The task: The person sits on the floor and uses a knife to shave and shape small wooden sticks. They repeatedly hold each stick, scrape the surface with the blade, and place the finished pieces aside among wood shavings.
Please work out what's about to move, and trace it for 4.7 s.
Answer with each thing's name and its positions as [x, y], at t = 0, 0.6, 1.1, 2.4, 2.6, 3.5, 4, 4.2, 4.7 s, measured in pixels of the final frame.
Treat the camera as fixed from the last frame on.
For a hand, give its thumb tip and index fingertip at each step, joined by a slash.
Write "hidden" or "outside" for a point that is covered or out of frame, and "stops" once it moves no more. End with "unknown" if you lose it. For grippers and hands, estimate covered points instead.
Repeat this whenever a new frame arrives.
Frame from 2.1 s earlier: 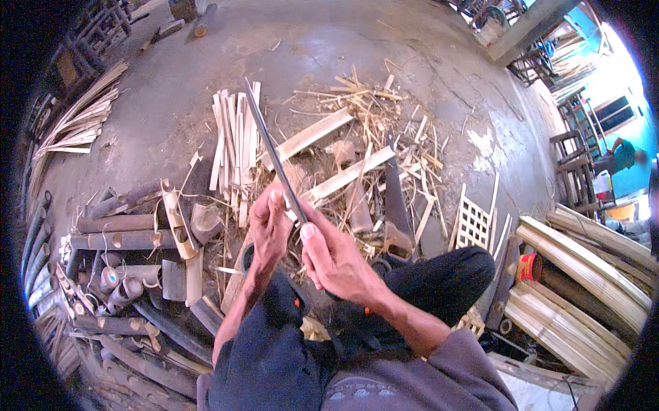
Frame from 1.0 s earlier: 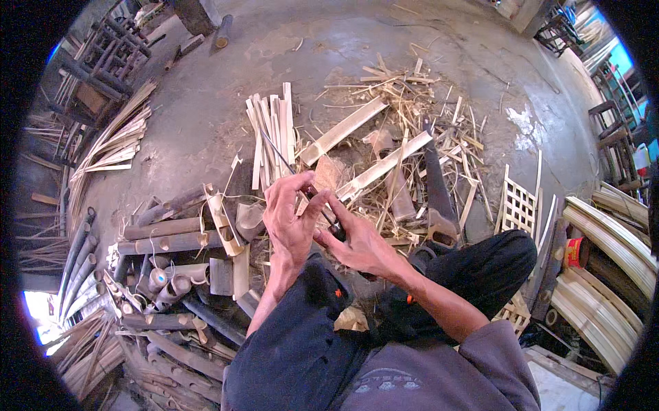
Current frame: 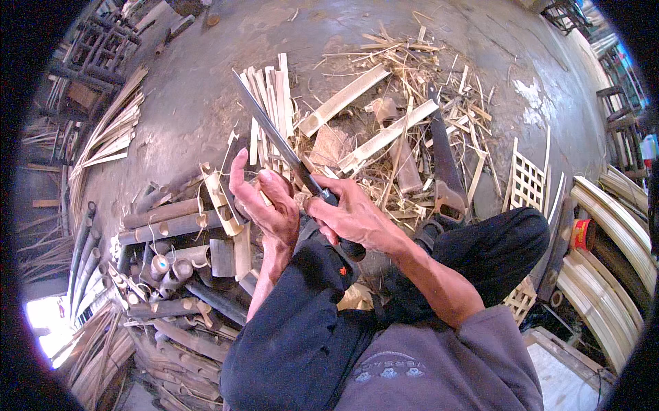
long knife with black handle: [293, 162] [289, 180] [271, 203] [309, 195] [311, 198] [329, 201] [322, 197] stops
narrow split bamboo strips: [295, 199] [276, 186] [256, 205] [268, 207] [268, 206] [277, 119] [251, 171] [252, 188] [270, 184]
left hand: [263, 172]/[239, 152] [274, 169]/[227, 149] [219, 191]/[209, 186] [242, 194]/[225, 183] [244, 194]/[229, 185] [288, 102]/[294, 93] [174, 128]/[197, 115] [174, 141]/[192, 127] [195, 138]/[214, 126]
right hand: [309, 205]/[306, 183] [313, 214]/[314, 181] [297, 233]/[297, 227] [325, 215]/[331, 213] [323, 218]/[328, 219] [340, 212]/[345, 207] [318, 206]/[323, 178] [312, 215]/[316, 219] [319, 217]/[321, 217]

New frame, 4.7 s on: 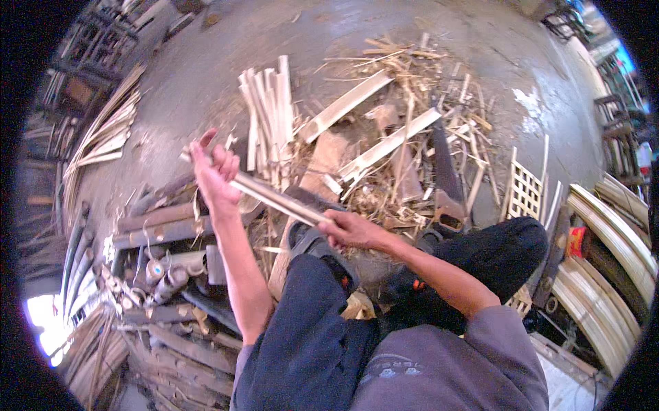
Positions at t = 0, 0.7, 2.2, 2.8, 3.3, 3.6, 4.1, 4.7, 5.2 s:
long knife with black handle: [314, 199] [314, 199] [314, 199] [309, 206] [309, 207] [306, 210] [323, 211] [330, 209] [454, 163]
narrow split bamboo strips: [266, 192] [452, 37] [551, 208] stops
left hand: [190, 146]/[210, 133] [247, 148]/[264, 141] [334, 230]/[337, 228] [304, 238]/[302, 239] [296, 240]/[298, 240] [300, 246]/[300, 242] [310, 242]/[309, 243] [312, 236]/[310, 235] [368, 167]/[368, 152]
right hand: [318, 228]/[320, 227] [493, 172]/[490, 170] [444, 159]/[444, 160] [345, 230]/[352, 231] [346, 231]/[352, 232] [346, 232]/[353, 234] [359, 231]/[366, 219] [359, 234]/[362, 223] [449, 199]/[445, 201]

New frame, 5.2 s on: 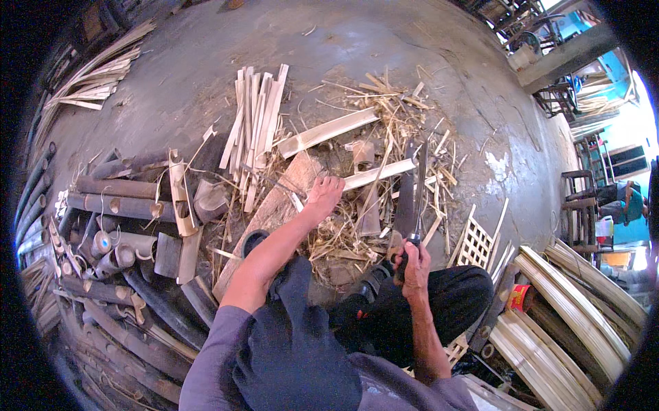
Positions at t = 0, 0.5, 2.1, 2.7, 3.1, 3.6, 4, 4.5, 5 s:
long knife with black handle: [418, 211] [421, 214] [307, 197] [305, 187] [305, 177] [289, 184] [309, 161] [309, 191] [326, 181]
bamboo slat with dark outer skin: [373, 175] [362, 176] [289, 204] [291, 203] [294, 197] [286, 198] [305, 182] [317, 167] [317, 150]
left hand: [337, 196]/[341, 182] [353, 209]/[351, 203] [295, 215]/[291, 205] [294, 208]/[290, 199] [295, 216]/[283, 192] [275, 183]/[264, 159] [324, 142]/[310, 138] [329, 131]/[325, 134] [324, 122]/[324, 128]
right hand: [409, 242]/[404, 243] [410, 226]/[402, 230] [337, 266]/[330, 227] [328, 259]/[332, 232] [328, 240]/[330, 224] [306, 224]/[310, 222] [325, 215]/[332, 200] [319, 220]/[323, 205] [341, 215]/[345, 203]

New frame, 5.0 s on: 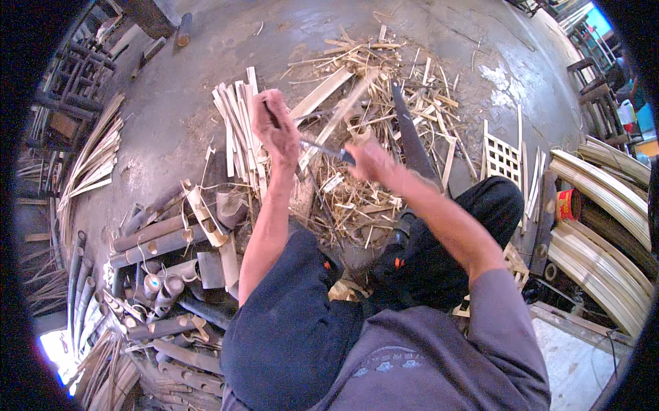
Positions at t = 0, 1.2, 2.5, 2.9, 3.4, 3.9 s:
long knife with black handle: [319, 148] [260, 209] [243, 206] [283, 201] [255, 208] [309, 196]
bamboo slat with dark outer skin: [278, 121] [256, 201] [253, 194] [254, 192] [263, 191] [259, 189]
thin pale bamboo offcut: [340, 115] [367, 123] stops
left hand: [271, 96]/[278, 101] [187, 212]/[212, 212] [192, 199]/[213, 207] [191, 199]/[210, 207] [201, 199]/[219, 203] [197, 196]/[215, 201]
right hand: [347, 173]/[348, 161] [300, 238]/[302, 220] [277, 243]/[278, 223] [305, 236]/[309, 214] [300, 234]/[301, 216] [318, 227]/[321, 215]

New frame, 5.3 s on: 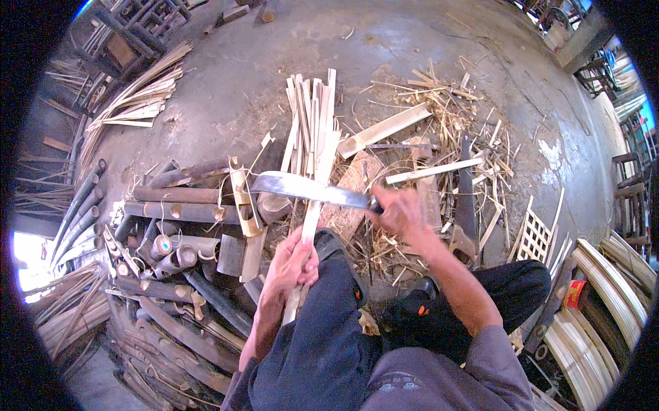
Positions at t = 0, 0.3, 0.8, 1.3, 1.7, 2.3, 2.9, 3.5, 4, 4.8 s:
long knife with black handle: [324, 193] [415, 166] [383, 156] [344, 202] [420, 147] [386, 189] [385, 193] [382, 194] [384, 204] [382, 198]
bamboo slat with dark outer skin: [312, 216] [308, 225] [314, 230] [330, 215] [269, 176] [338, 194] [371, 212] stops
left hand: [309, 240]/[320, 228] [307, 254]/[309, 236] [310, 261]/[305, 235] [324, 241]/[319, 240] [305, 198]/[301, 188] [347, 198]/[344, 179] [372, 217]/[374, 203] [372, 217]/[373, 202] [372, 220]/[375, 206] [371, 215]/[370, 203]
right hand: [369, 207]/[378, 193] [414, 177]/[422, 174] [411, 186]/[420, 178] [386, 221]/[388, 208] [416, 187]/[418, 195] [399, 239]/[396, 204] [408, 235]/[382, 244] [408, 237]/[384, 225] [404, 243]/[385, 224] [404, 255]/[385, 226]

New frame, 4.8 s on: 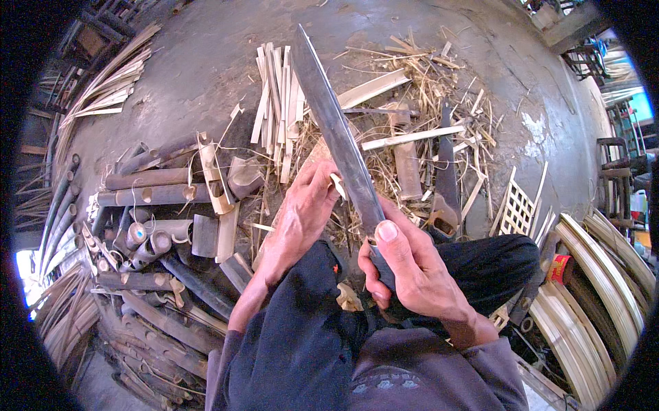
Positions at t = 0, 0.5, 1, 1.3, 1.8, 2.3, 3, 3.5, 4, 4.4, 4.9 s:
long knife with black handle: [350, 164] [336, 155] [313, 153] [286, 177] [332, 199] [335, 195] [339, 190] [375, 145] [378, 140] [377, 138] [372, 148]
bamboo slat with dark outer skin: [338, 186] [335, 184] [318, 190] [301, 192] [289, 197] [276, 186] [263, 166] [324, 140] [330, 144] [348, 152] [362, 162]
left hand: [342, 185]/[340, 171] [337, 189]/[336, 174] [306, 194]/[300, 180] [262, 198]/[273, 217] [227, 204]/[243, 219] [203, 186]/[221, 201] [196, 162]/[206, 147] [318, 143]/[332, 141] [315, 142]/[344, 133] [339, 155]/[354, 151] [354, 160]/[366, 157]
right hand: [378, 229]/[356, 196] [360, 226]/[353, 182] [339, 220]/[340, 189] [318, 228]/[318, 221] [328, 221]/[327, 227] [328, 224]/[326, 228] [347, 210]/[347, 215] [388, 197]/[384, 162] [408, 192]/[389, 161] [405, 185]/[375, 198] [400, 186]/[377, 210]

